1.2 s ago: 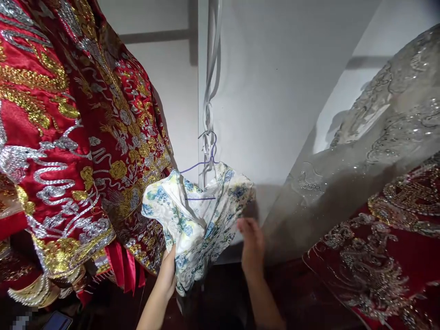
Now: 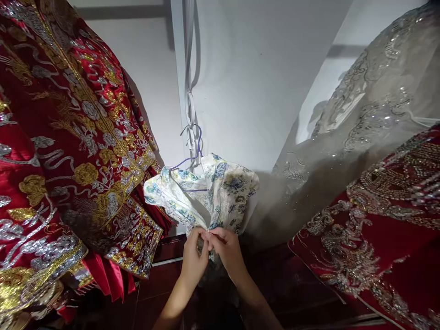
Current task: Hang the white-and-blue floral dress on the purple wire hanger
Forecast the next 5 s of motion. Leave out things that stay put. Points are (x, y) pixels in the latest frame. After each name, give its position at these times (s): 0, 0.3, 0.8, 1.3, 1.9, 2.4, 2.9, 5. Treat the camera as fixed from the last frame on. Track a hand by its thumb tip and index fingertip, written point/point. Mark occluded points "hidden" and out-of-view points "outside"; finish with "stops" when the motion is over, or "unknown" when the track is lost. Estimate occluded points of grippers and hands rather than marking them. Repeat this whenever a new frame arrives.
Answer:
white-and-blue floral dress: (205, 206) (199, 207) (194, 202) (197, 209) (215, 228) (224, 248) (196, 242) (212, 227)
left hand: (207, 239)/(208, 240) (206, 242)/(208, 244) (196, 214)/(200, 209) (162, 170)/(163, 170) (178, 216)/(179, 221) (220, 231)/(221, 224) (165, 241)/(158, 256) (196, 170)/(204, 165)
right hand: (207, 233)/(207, 242) (209, 201)/(208, 207) (206, 177)/(203, 180) (201, 194)/(203, 200) (218, 235)/(223, 242) (217, 241)/(211, 236) (211, 194)/(208, 195) unknown

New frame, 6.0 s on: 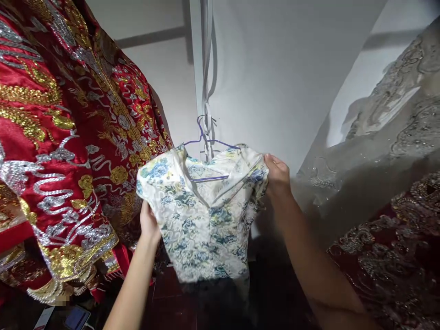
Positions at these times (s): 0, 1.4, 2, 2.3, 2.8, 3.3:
white-and-blue floral dress: (206, 220) (217, 211) (212, 216) (207, 224) (205, 210) (228, 252)
purple wire hanger: (206, 156) (208, 165) stops
left hand: (149, 195)/(170, 190) (221, 246)/(221, 253) (216, 242)/(214, 249) (208, 186)/(210, 181) (150, 203)/(153, 208) (214, 228)/(217, 233)
right hand: (265, 153)/(262, 157) (220, 235)/(218, 246) (215, 177)/(213, 183) (213, 182)/(213, 191) (207, 224)/(212, 232) (211, 257)/(211, 242)

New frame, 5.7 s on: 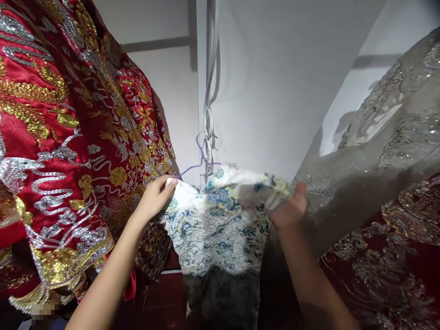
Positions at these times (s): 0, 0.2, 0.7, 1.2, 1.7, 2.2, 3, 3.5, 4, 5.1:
white-and-blue floral dress: (220, 234) (224, 226) (213, 293) (218, 233) (199, 224) (198, 220) (220, 219) (211, 224) (206, 217) (222, 270)
purple wire hanger: (203, 167) (192, 168) (208, 239) (243, 167) (216, 175) stops
left hand: (178, 182)/(179, 181) (188, 176)/(187, 179) (231, 225)/(240, 226) unknown
right hand: (298, 180)/(267, 175) (295, 178)/(249, 181) (211, 231)/(218, 200) (250, 196)/(257, 167) (231, 218)/(229, 222) (214, 237)/(214, 252) (217, 178)/(215, 185) (216, 189)/(217, 196) (211, 228)/(217, 235) unknown

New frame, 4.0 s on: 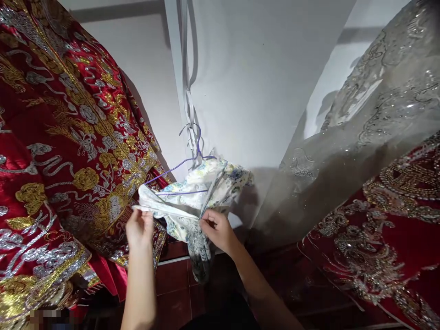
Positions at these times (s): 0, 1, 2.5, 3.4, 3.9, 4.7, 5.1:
white-and-blue floral dress: (196, 211) (213, 265) (198, 231) (195, 247) (214, 241) (247, 221) (220, 229)
purple wire hanger: (191, 170) (191, 170) (218, 173) (203, 175) (202, 165) (213, 162) (213, 162)
left hand: (143, 201)/(146, 202) (214, 223)/(218, 217) (165, 204)/(159, 207) (164, 179)/(174, 171) (159, 174)/(162, 171) (208, 228)/(210, 205) (190, 241)/(192, 248)

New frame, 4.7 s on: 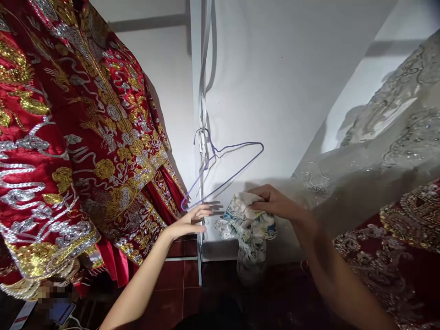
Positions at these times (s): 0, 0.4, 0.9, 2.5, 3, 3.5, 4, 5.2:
white-and-blue floral dress: (247, 229) (220, 234) (188, 262) (210, 220) (209, 240) (160, 273) (200, 227) (196, 212)
purple wire hanger: (220, 167) (220, 167) (220, 167) (205, 165) (211, 168) (170, 230) (195, 159) (203, 174)
left hand: (207, 231)/(212, 209) (189, 241)/(190, 249) (152, 249)/(153, 253) (167, 179)/(165, 181) (187, 176)/(193, 165) (154, 230)/(158, 239) (163, 207)/(166, 199) (189, 230)/(186, 243)
right hand: (248, 208)/(249, 209) (228, 186)/(227, 187) (234, 197)/(247, 205) (254, 175)/(245, 182) (262, 222)/(254, 219) (217, 219)/(213, 208) (246, 162)/(244, 167) (192, 242)/(193, 253)

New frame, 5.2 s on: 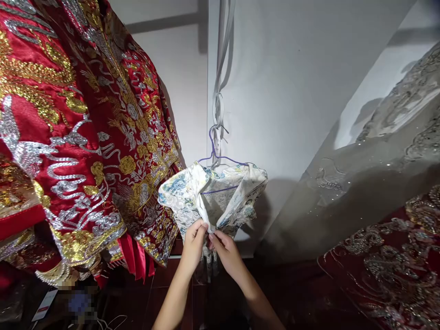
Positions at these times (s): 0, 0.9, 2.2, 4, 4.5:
white-and-blue floral dress: (212, 206) (218, 204) (212, 223) (211, 262) (219, 226)
left hand: (207, 223)/(205, 235) (219, 237)/(219, 243) (218, 177)/(219, 179) (211, 256)/(208, 258) (183, 214)/(183, 216)
right hand: (209, 235)/(210, 246) (219, 235)/(216, 247) (223, 187)/(221, 197) unknown

